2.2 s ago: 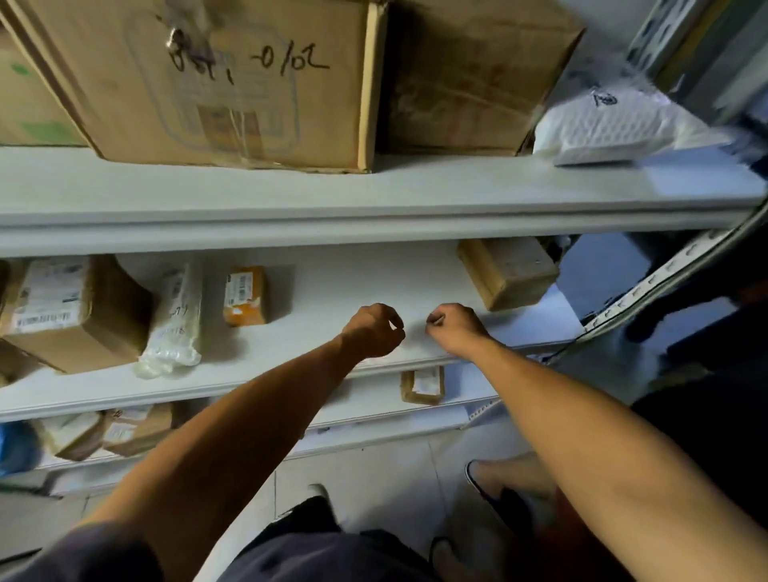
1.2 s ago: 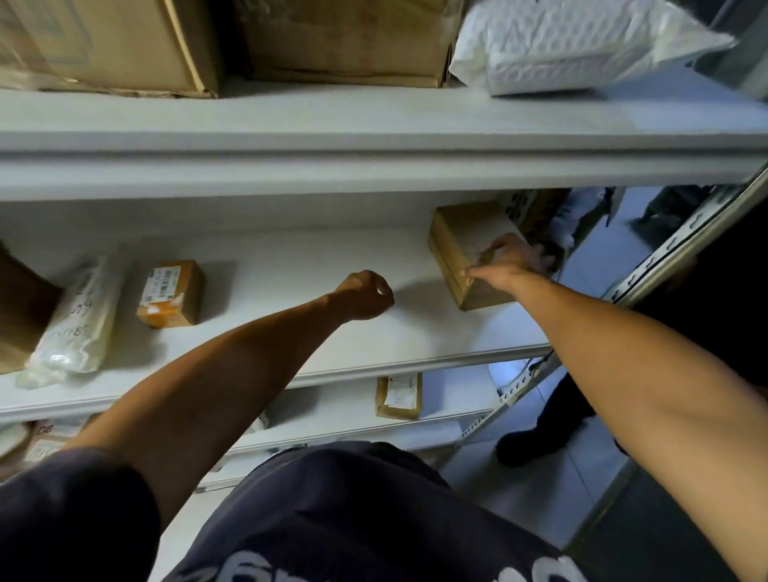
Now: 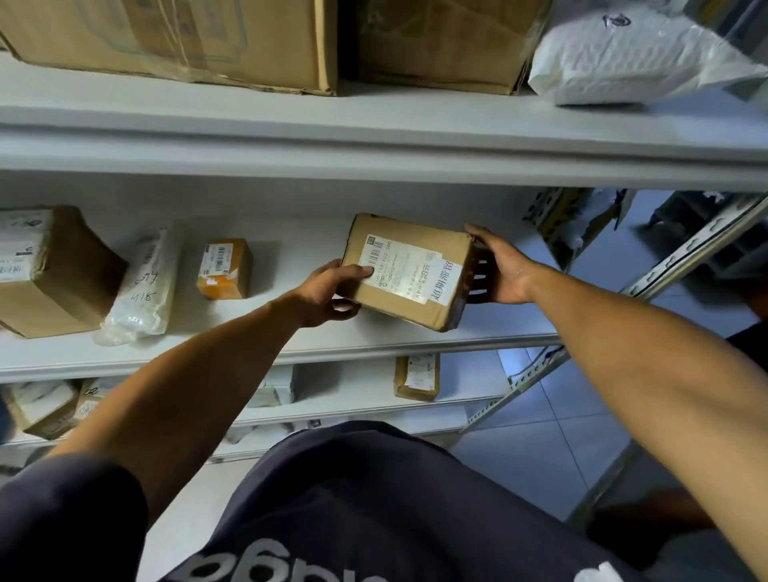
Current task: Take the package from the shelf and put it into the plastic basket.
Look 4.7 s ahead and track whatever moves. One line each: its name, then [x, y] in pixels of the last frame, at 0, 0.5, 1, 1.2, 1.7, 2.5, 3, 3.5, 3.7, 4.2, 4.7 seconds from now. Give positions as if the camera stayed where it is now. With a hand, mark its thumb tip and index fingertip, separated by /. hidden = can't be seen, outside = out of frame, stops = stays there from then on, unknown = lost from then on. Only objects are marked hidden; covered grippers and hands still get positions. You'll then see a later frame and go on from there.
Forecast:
small cardboard box with long white label: [407, 271] [390, 278] [415, 307] [433, 373] outside outside outside outside outside outside outside
left hand: [369, 276]/[364, 275] [361, 261]/[357, 265] [413, 274]/[414, 295] [433, 335]/[440, 345] outside outside outside outside outside outside outside
right hand: [459, 229]/[454, 261] [422, 262]/[417, 290] [447, 323]/[438, 336] [475, 378]/[454, 397] outside outside outside outside outside outside outside

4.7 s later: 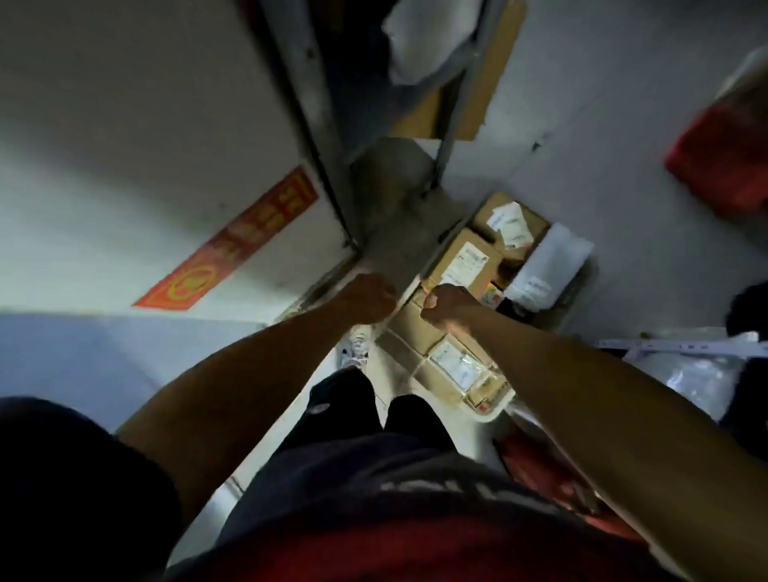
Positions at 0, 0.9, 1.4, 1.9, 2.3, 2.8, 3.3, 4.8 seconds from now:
left hand: [388, 297]/[391, 292] outside outside unknown
right hand: [423, 313]/[428, 308] outside outside unknown

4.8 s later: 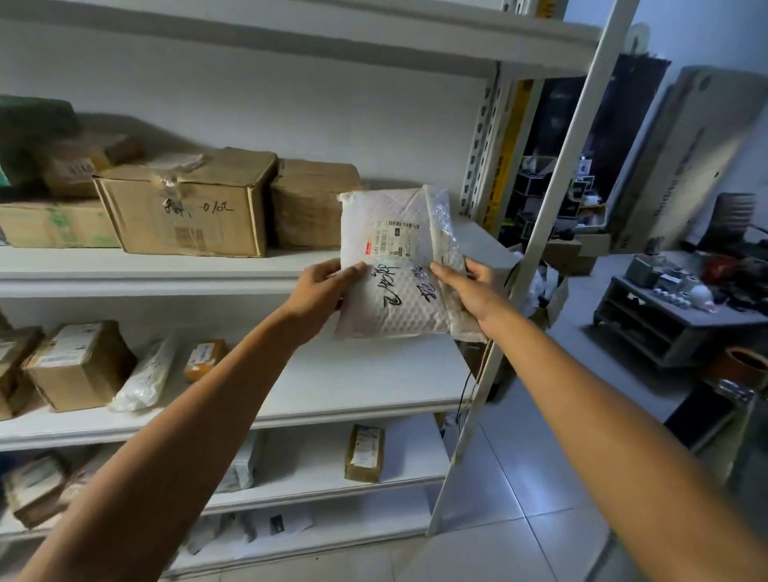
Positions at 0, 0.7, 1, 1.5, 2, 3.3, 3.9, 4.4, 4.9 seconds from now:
white bubble mailer: [398, 264] [444, 228] [439, 225] stops
medium worn brown cardboard box: [312, 204] [312, 204] [345, 197] [342, 205] [343, 240] [360, 395] [344, 313] [244, 409] [170, 500]
left hand: [363, 270]/[369, 275] [403, 211]/[405, 210] [354, 200]/[338, 195] [320, 174]/[313, 197] [302, 201]/[311, 238] [310, 409]/[290, 345] [334, 401]/[268, 326] [254, 449]/[224, 423] [134, 534]/[141, 512]
right hand: [431, 269]/[436, 264] [471, 215]/[475, 218] [452, 218]/[468, 219] [378, 164]/[388, 195] [384, 198]/[390, 215] [384, 425]/[393, 347] [343, 390]/[358, 342] [276, 381]/[269, 389] [160, 524]/[187, 465]

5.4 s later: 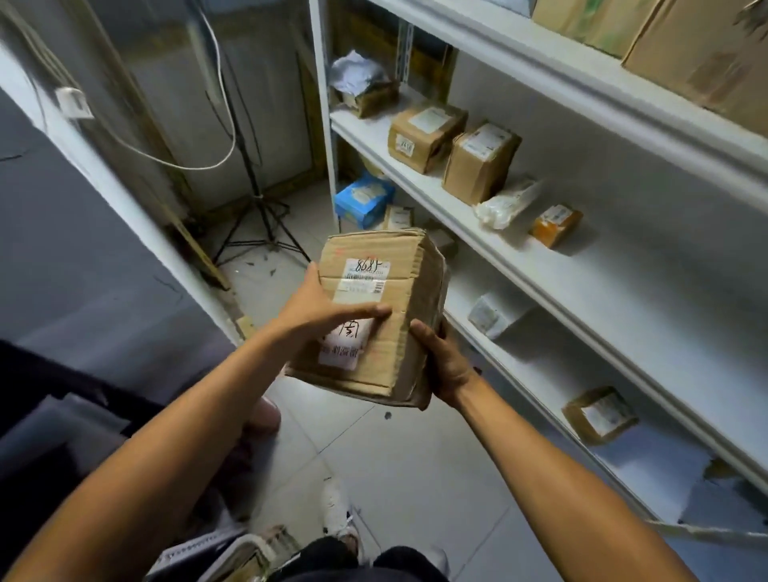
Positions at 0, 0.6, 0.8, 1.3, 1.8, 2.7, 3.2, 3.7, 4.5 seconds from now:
medium worn brown cardboard box: [370, 314] [257, 325] [222, 356] outside outside outside outside outside hidden
left hand: [385, 309]/[351, 278] [213, 336]/[248, 327] [175, 385]/[205, 370] outside outside outside outside outside [755, 494]/[767, 539]
right hand: [401, 325]/[404, 309] [301, 278]/[276, 307] [253, 296]/[233, 333] [153, 512]/[179, 537] outside outside outside outside outside

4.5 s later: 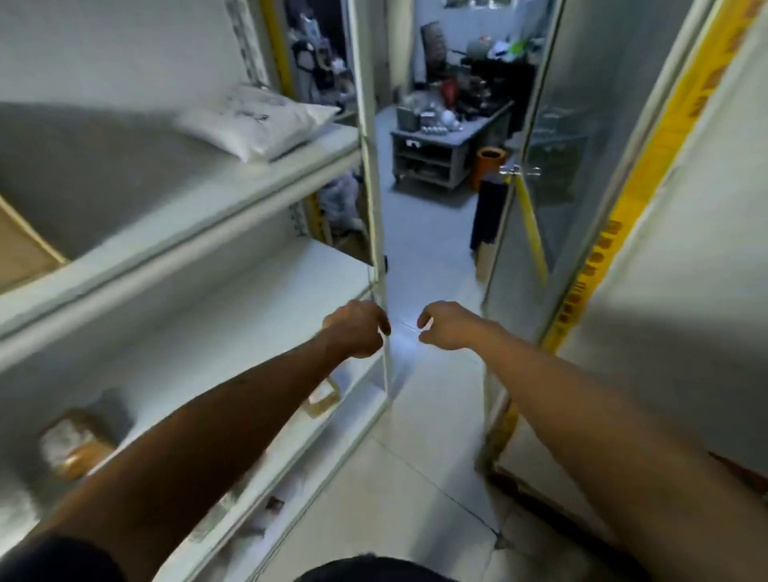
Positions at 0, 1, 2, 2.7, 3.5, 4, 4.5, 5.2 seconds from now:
large cardboard box with handwriting: [24, 250] outside outside [152, 439] [125, 489] [150, 503] [176, 518] [174, 536]
left hand: [369, 335]/[393, 334] outside outside outside outside unknown
right hand: [420, 337]/[419, 329] outside [14, 176]/[40, 189] [226, 384]/[182, 349] [226, 472]/[205, 442] unknown

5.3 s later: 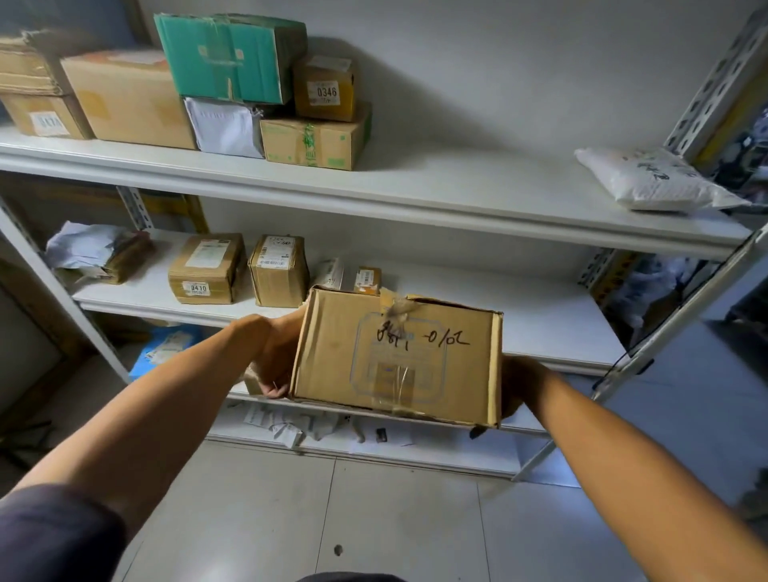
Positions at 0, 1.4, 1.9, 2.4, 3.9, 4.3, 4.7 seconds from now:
large cardboard box with handwriting: [397, 358] [339, 418] [381, 300] [424, 177] [496, 137] stops
right hand: [452, 366]/[457, 403] [422, 364]/[434, 445] unknown

